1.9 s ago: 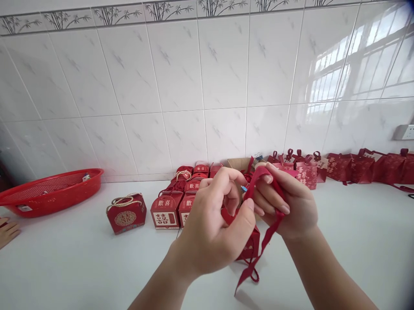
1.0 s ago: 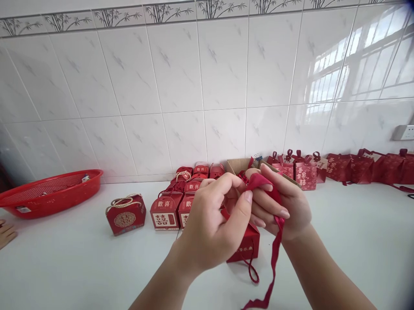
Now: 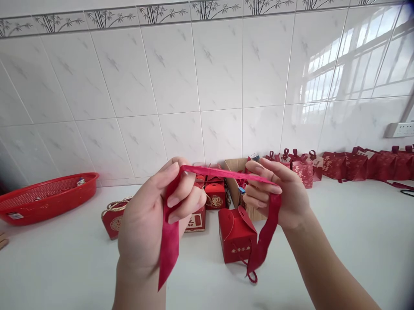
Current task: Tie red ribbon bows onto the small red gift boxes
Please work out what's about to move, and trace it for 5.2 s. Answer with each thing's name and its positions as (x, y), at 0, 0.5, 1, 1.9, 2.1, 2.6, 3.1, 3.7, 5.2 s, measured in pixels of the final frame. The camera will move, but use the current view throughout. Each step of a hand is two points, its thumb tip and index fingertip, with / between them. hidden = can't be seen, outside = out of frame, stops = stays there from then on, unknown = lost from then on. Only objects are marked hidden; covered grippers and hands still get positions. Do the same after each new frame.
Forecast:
red satin ribbon: (226, 174) (227, 174) (240, 154) (245, 164) (244, 164) (242, 157) (232, 174) (270, 188) (241, 178)
left hand: (179, 164)/(185, 182) (179, 168)/(185, 185) (220, 182)/(218, 187) (245, 195)/(243, 202) (245, 196)/(241, 202) (215, 177)/(215, 187) (163, 176)/(159, 167) (177, 197)/(180, 186) (207, 230)/(201, 201)
right hand: (260, 162)/(266, 176) (261, 160)/(265, 172) (264, 160)/(270, 178) (283, 157)/(283, 183) (284, 157)/(286, 185) (296, 189)/(287, 187) (307, 218)/(292, 195) (320, 226)/(306, 204) (264, 187)/(260, 191)

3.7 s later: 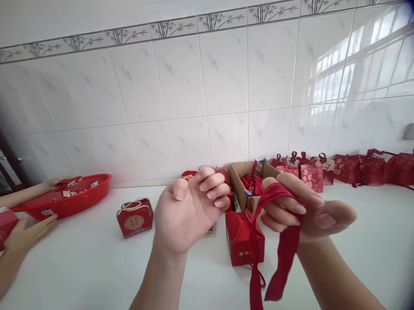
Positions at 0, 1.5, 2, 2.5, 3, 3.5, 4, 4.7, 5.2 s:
red satin ribbon: (275, 191) (247, 182) (246, 183) (245, 194) (250, 226) (234, 233) (241, 236) (235, 256) (237, 252)
left hand: (189, 198)/(191, 188) (216, 228)/(210, 202) (219, 225)/(211, 203) (227, 205)/(206, 203) (236, 207)/(215, 213) (220, 212)/(205, 194) (236, 215)/(217, 189) (247, 213)/(217, 174) (244, 218)/(221, 177)
right hand: (323, 227)/(310, 206) (268, 190)/(266, 194) (269, 194)/(265, 197) (260, 201)/(261, 209) (256, 208)/(254, 217) (251, 204)/(256, 222) (243, 207)/(262, 231) (241, 216)/(255, 229) (241, 214)/(256, 233)

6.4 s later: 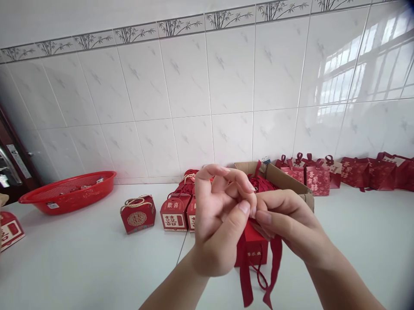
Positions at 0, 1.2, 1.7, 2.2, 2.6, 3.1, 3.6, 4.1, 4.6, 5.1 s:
red satin ribbon: (243, 245) (250, 207) (241, 185) (240, 191) (243, 191) (240, 191) (237, 185) (242, 181) (262, 168) (264, 168)
left hand: (250, 205)/(234, 181) (212, 171)/(227, 193) (317, 243)/(301, 187) (329, 258)/(309, 196) (328, 259)/(310, 196) (322, 256)/(308, 195) (295, 218)/(276, 172) (299, 221)/(288, 173) (276, 209)/(281, 200) (275, 203)/(279, 199)
right hand: (254, 211)/(277, 234) (258, 179)/(255, 192) (285, 165)/(240, 168) (283, 165)/(241, 173) (287, 165)/(239, 177) (283, 164)/(243, 180) (263, 161)/(233, 161) (272, 160)/(238, 161) (267, 188)/(249, 160) (262, 189)/(247, 163)

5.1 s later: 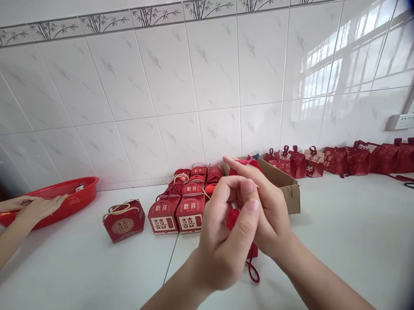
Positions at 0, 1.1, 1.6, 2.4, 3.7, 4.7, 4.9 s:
red satin ribbon: (245, 164) (243, 209) (243, 218) (244, 219) (236, 222) (235, 227) (240, 180)
left hand: (255, 201)/(260, 196) (230, 186)/(231, 206) (229, 192)/(237, 203) (229, 189)/(252, 195) (223, 185)/(245, 197) (226, 192)/(222, 205) (199, 186)/(233, 209)
right hand: (244, 186)/(227, 160) (200, 222)/(200, 181) (206, 221)/(213, 182) (206, 219)/(199, 183) (207, 219)/(201, 189) (199, 227)/(194, 193) (231, 211)/(221, 196)

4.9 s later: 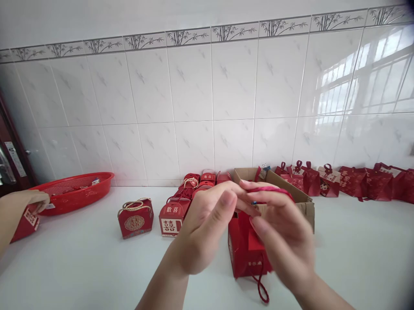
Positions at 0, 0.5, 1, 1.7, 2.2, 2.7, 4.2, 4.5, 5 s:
red satin ribbon: (267, 189) (267, 190) (270, 193) (273, 198) (284, 197) (290, 203) (288, 201) (269, 203) (255, 198)
left hand: (237, 190)/(260, 215) (247, 198)/(266, 235) (254, 203)/(268, 236) (253, 204)/(251, 237) (261, 218)/(246, 242) (263, 209)/(255, 235) (260, 213)/(251, 228) (259, 201)/(248, 222) (247, 182)/(262, 209)
right hand: (255, 217)/(248, 202) (292, 215)/(291, 205) (286, 219)/(293, 207) (270, 225)/(291, 216) (266, 210)/(300, 214) (264, 217)/(296, 232) (263, 216)/(292, 233) (264, 194)/(286, 198) (252, 188)/(263, 191)

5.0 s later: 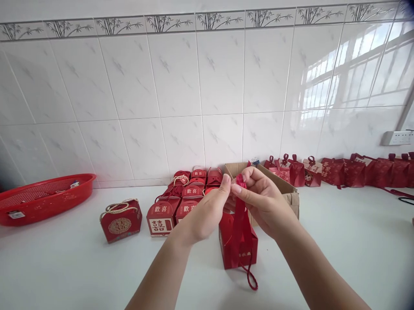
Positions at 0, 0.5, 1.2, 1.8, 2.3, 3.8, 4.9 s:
red satin ribbon: (241, 194) (234, 187) (238, 189) (243, 194) (244, 196) (249, 179) (268, 213)
left hand: (233, 178)/(248, 204) (198, 161)/(213, 153) (195, 167)/(204, 156) (203, 168)/(213, 159) (197, 166)/(210, 169) (182, 159)/(194, 153) (242, 197)/(242, 187)
right hand: (237, 184)/(249, 186) (233, 198)/(243, 193) (246, 204)/(255, 196) (256, 211)/(262, 200) (258, 213)/(263, 201) (268, 170)/(273, 177) (258, 196)/(253, 204)

